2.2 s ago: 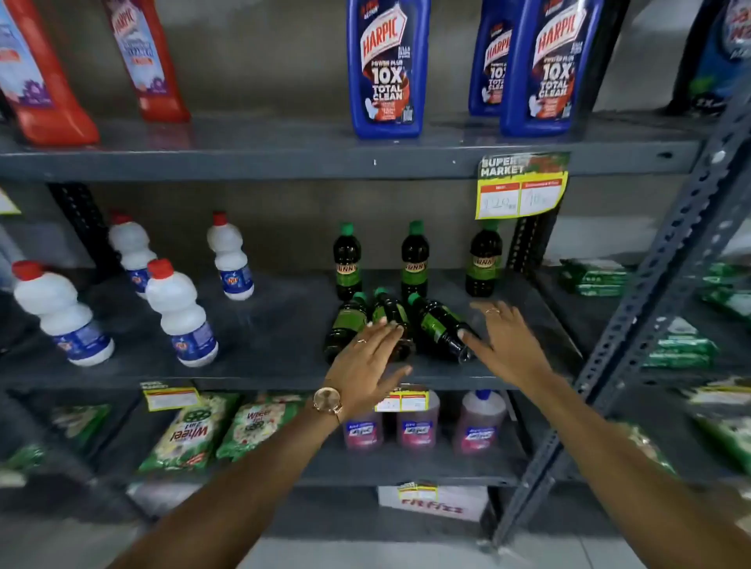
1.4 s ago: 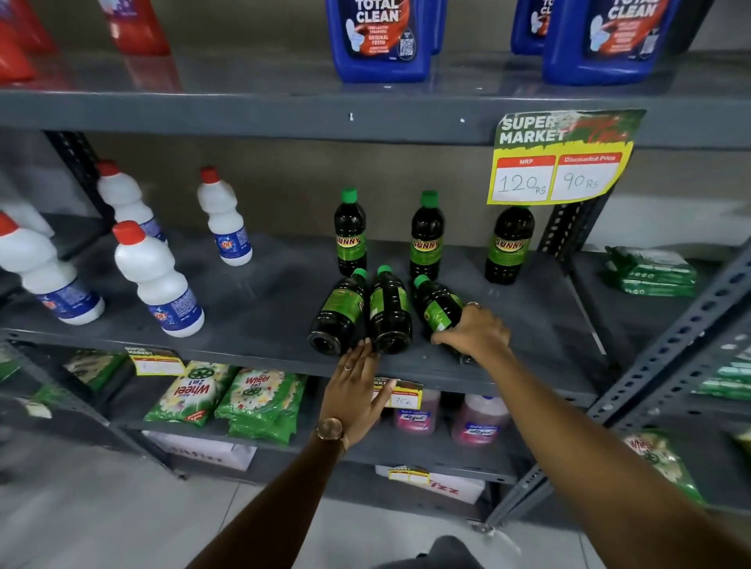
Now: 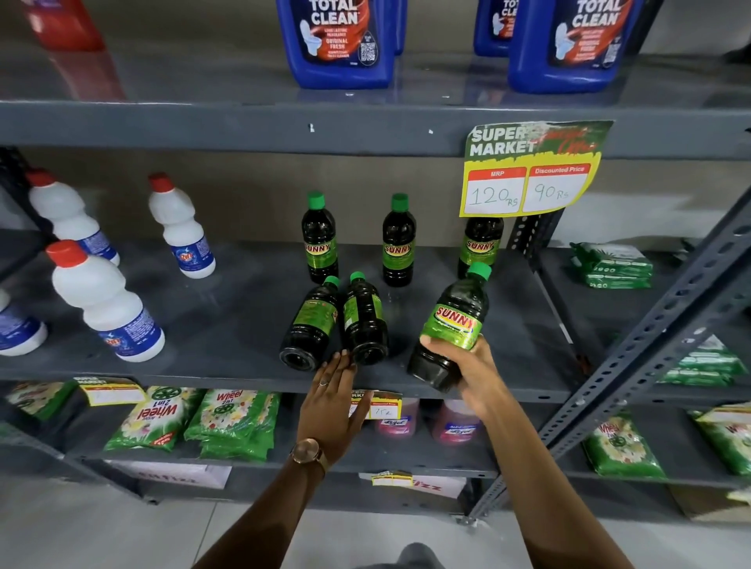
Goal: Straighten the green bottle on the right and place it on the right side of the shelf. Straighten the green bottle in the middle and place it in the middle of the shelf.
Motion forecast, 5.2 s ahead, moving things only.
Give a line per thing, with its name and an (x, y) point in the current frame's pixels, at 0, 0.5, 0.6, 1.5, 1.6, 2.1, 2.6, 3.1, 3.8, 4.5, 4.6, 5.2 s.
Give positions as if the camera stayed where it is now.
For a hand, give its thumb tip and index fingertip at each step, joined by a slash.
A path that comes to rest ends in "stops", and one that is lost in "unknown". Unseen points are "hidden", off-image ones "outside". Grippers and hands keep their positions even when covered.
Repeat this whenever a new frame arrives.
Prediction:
dark Sunny bottle with green cap and label: (453, 327) (453, 290) (459, 283) (481, 282) (487, 280) (489, 279) (496, 301) (511, 342) stops
dark Sunny bottle with green cap and label: (364, 319) (364, 319) (364, 319) (364, 319) (364, 319) (364, 319) (364, 319) (364, 319) (364, 319) (383, 281) (390, 279) (404, 279)
left hand: (370, 390)/(354, 366) (371, 390)/(355, 363) (371, 390)/(355, 365) (371, 390)/(356, 364) (371, 390)/(356, 364) (371, 392)/(355, 367) (370, 390)/(354, 364) (372, 391)/(356, 363) (263, 337)/(252, 318) (266, 334)/(257, 320) stops
right hand: (419, 348)/(437, 330) (441, 321)/(458, 279) (444, 316)/(462, 274) (453, 314)/(489, 296) (461, 316)/(497, 291) (461, 315)/(497, 296) (460, 331)/(495, 324) (476, 369)/(516, 358) (352, 315)/(400, 302) (355, 293)/(391, 293) (356, 294)/(402, 283) (371, 309)/(410, 290)

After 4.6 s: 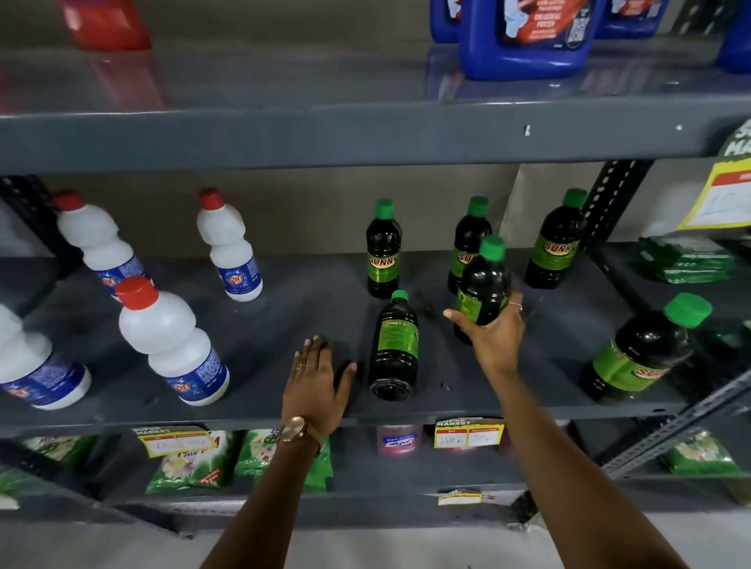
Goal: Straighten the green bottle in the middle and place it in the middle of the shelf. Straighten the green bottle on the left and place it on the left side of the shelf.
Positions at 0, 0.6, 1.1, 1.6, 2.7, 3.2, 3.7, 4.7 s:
dark Sunny bottle with green cap and label: (481, 292) (490, 290) (491, 292) (489, 287) (514, 353) stops
dark Sunny bottle with green cap and label: (395, 346) (395, 346) (395, 346) (395, 346) (395, 346) (395, 346) (399, 342) (397, 293)
left hand: (351, 365)/(329, 344) (353, 363)/(328, 345) (353, 365)/(328, 344) (353, 364)/(329, 343) (352, 369)/(330, 348) (341, 360)/(325, 354) (340, 361)/(326, 348) (339, 358)/(318, 329)
right hand: (445, 311)/(491, 294) (456, 325)/(494, 300) (458, 330)/(494, 309) (452, 323)/(497, 316) (477, 391)/(519, 375) (403, 391)/(420, 391) (375, 334)/(402, 348) (370, 333)/(403, 306)

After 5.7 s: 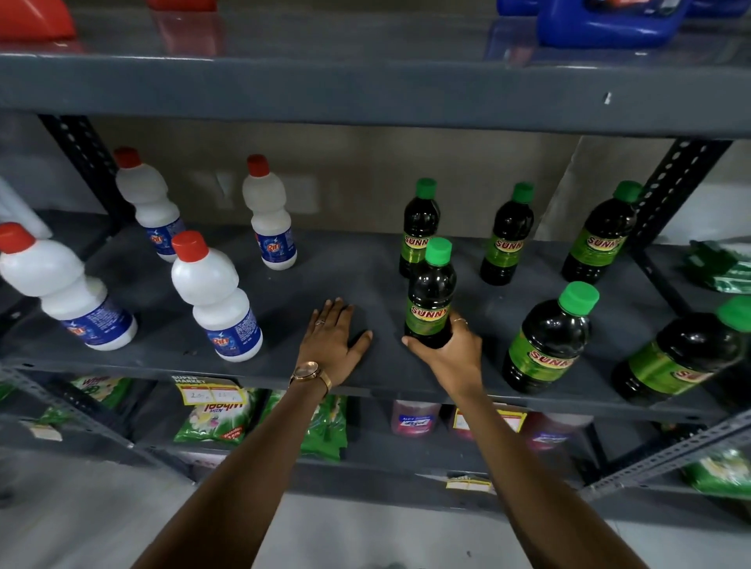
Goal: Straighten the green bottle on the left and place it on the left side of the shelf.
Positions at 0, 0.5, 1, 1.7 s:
dark Sunny bottle with green cap and label: (682, 355) (682, 355) (682, 355) (666, 354)
dark Sunny bottle with green cap and label: (431, 296) (429, 329) stops
left hand: (369, 331)/(349, 303) (370, 333)/(349, 304) (358, 333)/(337, 310) (570, 396)/(526, 348)
right hand: (404, 342)/(430, 320) (413, 390)/(440, 346) (422, 403)/(449, 348) (616, 395)/(657, 368)

